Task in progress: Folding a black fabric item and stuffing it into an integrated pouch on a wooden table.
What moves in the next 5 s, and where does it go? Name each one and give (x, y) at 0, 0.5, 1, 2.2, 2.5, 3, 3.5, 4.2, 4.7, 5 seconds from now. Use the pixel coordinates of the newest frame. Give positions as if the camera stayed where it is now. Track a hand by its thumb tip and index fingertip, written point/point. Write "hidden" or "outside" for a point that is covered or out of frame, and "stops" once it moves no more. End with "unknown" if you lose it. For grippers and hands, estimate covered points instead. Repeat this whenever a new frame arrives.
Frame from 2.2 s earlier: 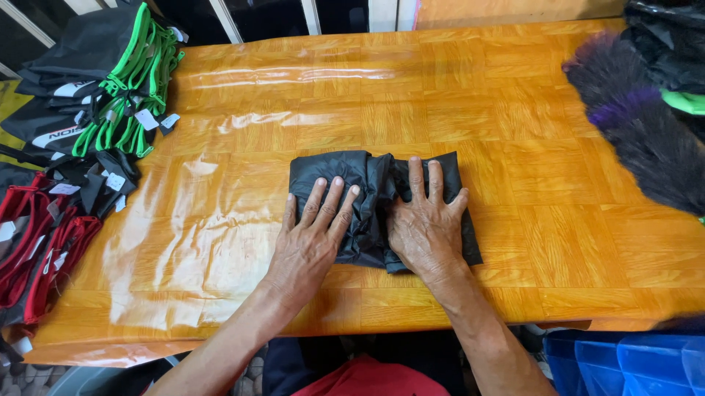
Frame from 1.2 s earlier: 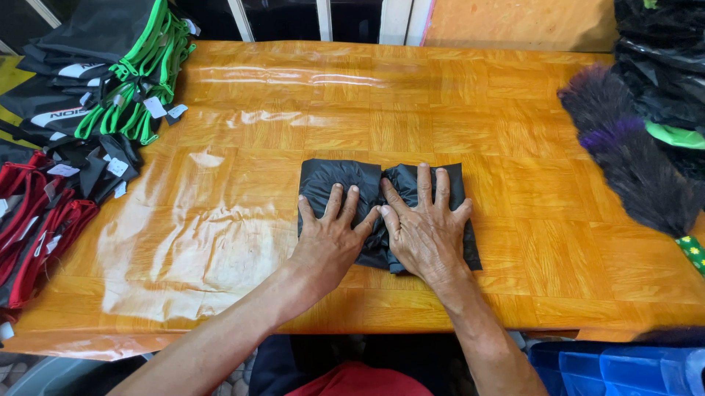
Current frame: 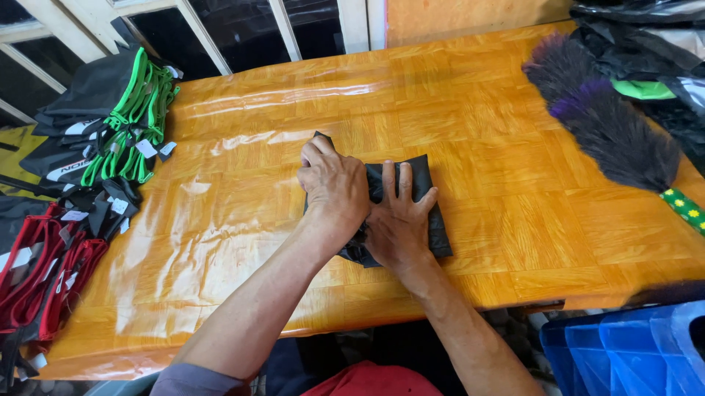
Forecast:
folded black fabric: (377, 207) (352, 213) (357, 213) (333, 209) (335, 209) (337, 208) (320, 246) (323, 257) (300, 240) (247, 227)
left hand: (360, 178)/(330, 171) (357, 172)/(351, 161) (379, 217)/(362, 171) (379, 248)/(363, 189) (380, 243)/(366, 189) (383, 241)/(364, 187) (342, 254)/(318, 206) (334, 251)/(291, 213) (283, 235)/(263, 216) (241, 234)/(201, 216)
right hand: (368, 223)/(362, 192) (381, 217)/(385, 181) (378, 218)/(406, 182) (330, 158)/(337, 161) (353, 144)/(351, 153) (368, 143)/(368, 147) (298, 183)/(320, 183) (286, 195)/(321, 203) (287, 184)/(325, 149) (270, 190)/(288, 202)

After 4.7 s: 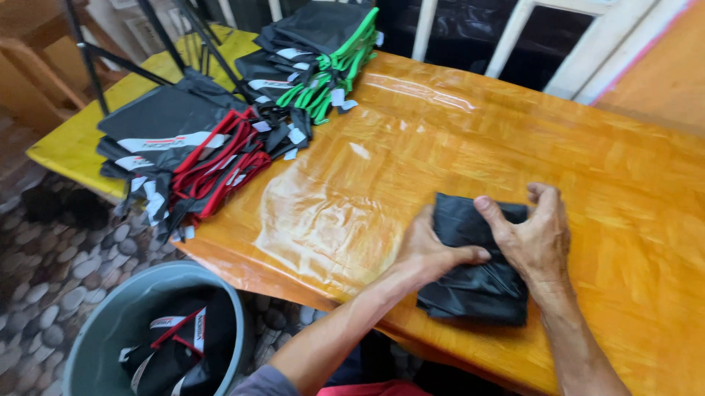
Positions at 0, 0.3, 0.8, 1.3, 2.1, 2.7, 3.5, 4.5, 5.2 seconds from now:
folded black fabric: (476, 260) (426, 220) (354, 207) (311, 204) (351, 221) (511, 256) (494, 253) (502, 263) (503, 263)
black VISION pouch with red trim: (176, 123) (176, 123) (176, 123) (151, 125) (238, 92) (453, 163) (434, 153) (432, 160) (432, 160)
left hand: (486, 253)/(453, 220) (448, 231)/(411, 194) (349, 188)/(342, 184) (288, 183)/(288, 187) (329, 200)/(333, 192) (531, 231)/(506, 225) (434, 199)/(431, 198) (496, 248)/(489, 191) (486, 237)/(481, 205)
right hand: (484, 201)/(534, 186) (455, 196)/(453, 213) (364, 168)/(375, 183) (220, 110)/(217, 100) (323, 81)/(321, 74) (540, 204)/(516, 217) (488, 201)/(494, 204) (452, 230)/(468, 217) (468, 208)/(480, 210)

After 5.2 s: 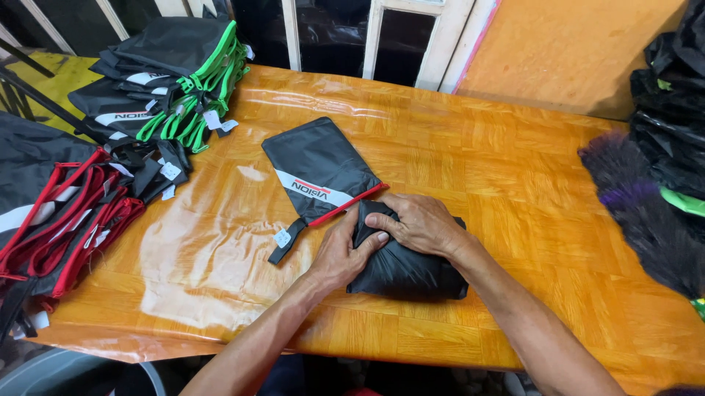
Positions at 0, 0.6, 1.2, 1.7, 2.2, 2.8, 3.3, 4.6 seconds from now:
folded black fabric: (405, 257) (405, 257) (391, 250) (393, 250) (407, 225) (417, 209) (383, 247) (433, 206)
black VISION pouch with red trim: (321, 171) (321, 166) (332, 168) (315, 179) (316, 184) (291, 206) (264, 245) (330, 135)
left hand: (386, 236)/(376, 204) (327, 211)/(326, 213) (339, 200)/(344, 202) (331, 204)/(339, 209) (351, 212)/(365, 200) (357, 225)/(320, 185) (309, 249)/(294, 239) (372, 164)/(382, 151)
right hand: (361, 213)/(377, 210) (375, 214)/(391, 217) (367, 211)/(393, 174) (369, 207)/(385, 169) (408, 173)/(428, 172) (369, 214)/(420, 164) (357, 246)/(354, 243) (390, 206)/(413, 189)

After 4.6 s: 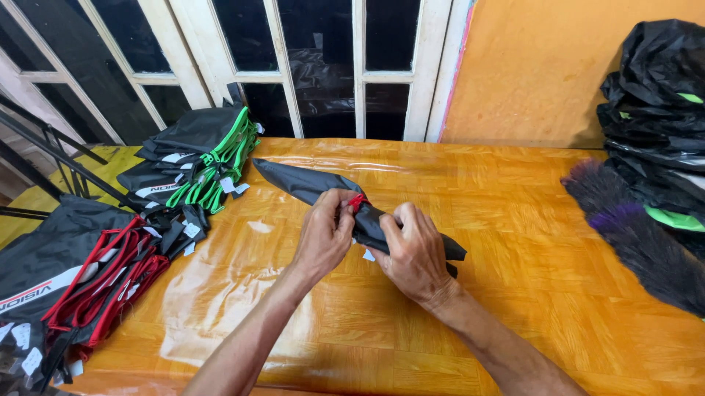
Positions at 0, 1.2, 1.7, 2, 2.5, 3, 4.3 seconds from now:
folded black fabric: (405, 239) (407, 245) (402, 246) (397, 244) (397, 241) (389, 241) (391, 251)
black VISION pouch with red trim: (311, 187) (311, 212) (311, 192) (305, 196) (306, 196) (385, 132) (409, 161)
left hand: (347, 207)/(356, 196) (355, 221)/(366, 214) (351, 222)/(360, 207) (346, 228)/(348, 207) (347, 223)/(356, 211) (339, 194)/(343, 176) (346, 224)/(334, 203)
right hand: (369, 243)/(385, 225) (365, 258)/(377, 229) (360, 244)/(371, 215) (357, 238)/(363, 211) (362, 228)/(362, 200) (398, 208)/(413, 183) (415, 219)/(430, 190)

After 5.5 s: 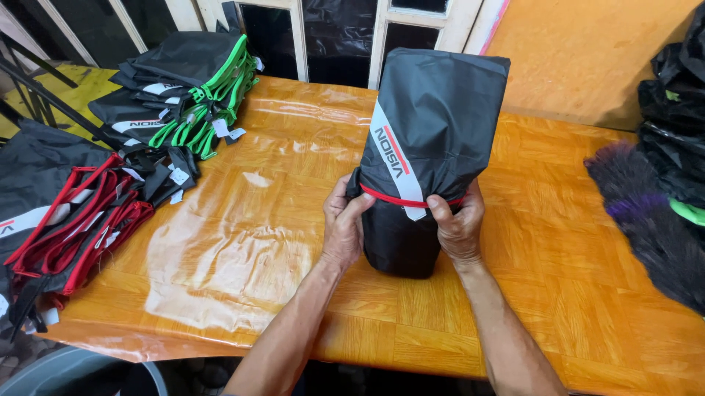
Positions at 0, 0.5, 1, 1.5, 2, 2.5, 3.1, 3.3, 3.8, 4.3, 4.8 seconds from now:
folded black fabric: (401, 229) (403, 229) (411, 239) (422, 241) (416, 243) (420, 244) (417, 252) (415, 247) (404, 238) (436, 218) (399, 232)
black VISION pouch with red trim: (433, 130) (430, 138) (428, 154) (427, 154) (419, 170) (420, 165) (420, 169) (420, 163) (411, 169) (474, 151) (416, 172)
left hand: (372, 191)/(367, 177) (367, 191)/(373, 183) (404, 217)/(389, 187) (410, 231)/(389, 192) (409, 233)/(378, 185) (414, 215)/(384, 186) (409, 229)/(376, 198) (413, 257)/(380, 195) (386, 189)/(380, 186) (376, 183)/(347, 178) (383, 189)/(378, 165)
right hand: (430, 196)/(452, 163) (436, 194)/(456, 165) (443, 201)/(443, 179) (440, 211)/(447, 185) (417, 221)/(433, 193) (452, 200)/(439, 187) (440, 221)/(440, 198) (424, 245)/(436, 187) (412, 224)/(427, 190) (414, 205)/(453, 199) (441, 206)/(458, 191)

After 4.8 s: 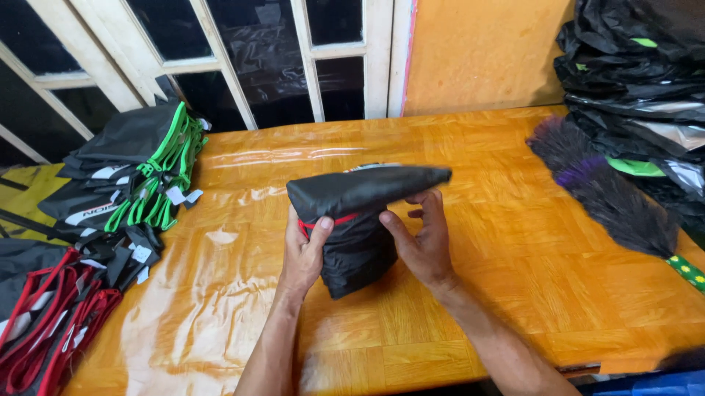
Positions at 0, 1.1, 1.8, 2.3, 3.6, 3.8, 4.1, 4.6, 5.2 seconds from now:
folded black fabric: (357, 253) (371, 275) (371, 277) (371, 280) (364, 288) (366, 288) (363, 291) (365, 291) (371, 288)
black VISION pouch with red trim: (358, 192) (362, 184) (379, 194) (386, 196) (360, 224) (357, 228) (356, 230) (354, 237) (364, 233)
left hand: (331, 217)/(322, 195) (342, 245)/(339, 227) (338, 244)/(341, 232) (348, 265)/(339, 230) (355, 281)/(347, 254) (354, 280)/(347, 258) (353, 285)/(347, 266) (348, 283)/(335, 242) (298, 202)/(314, 215)
right hand: (389, 218)/(402, 201) (407, 262)/(442, 250) (404, 252)/(404, 234) (399, 259)/(406, 242) (386, 272)/(389, 242) (383, 276)/(387, 249) (381, 285)/(387, 259) (387, 273)/(386, 249) (420, 198)/(411, 196)

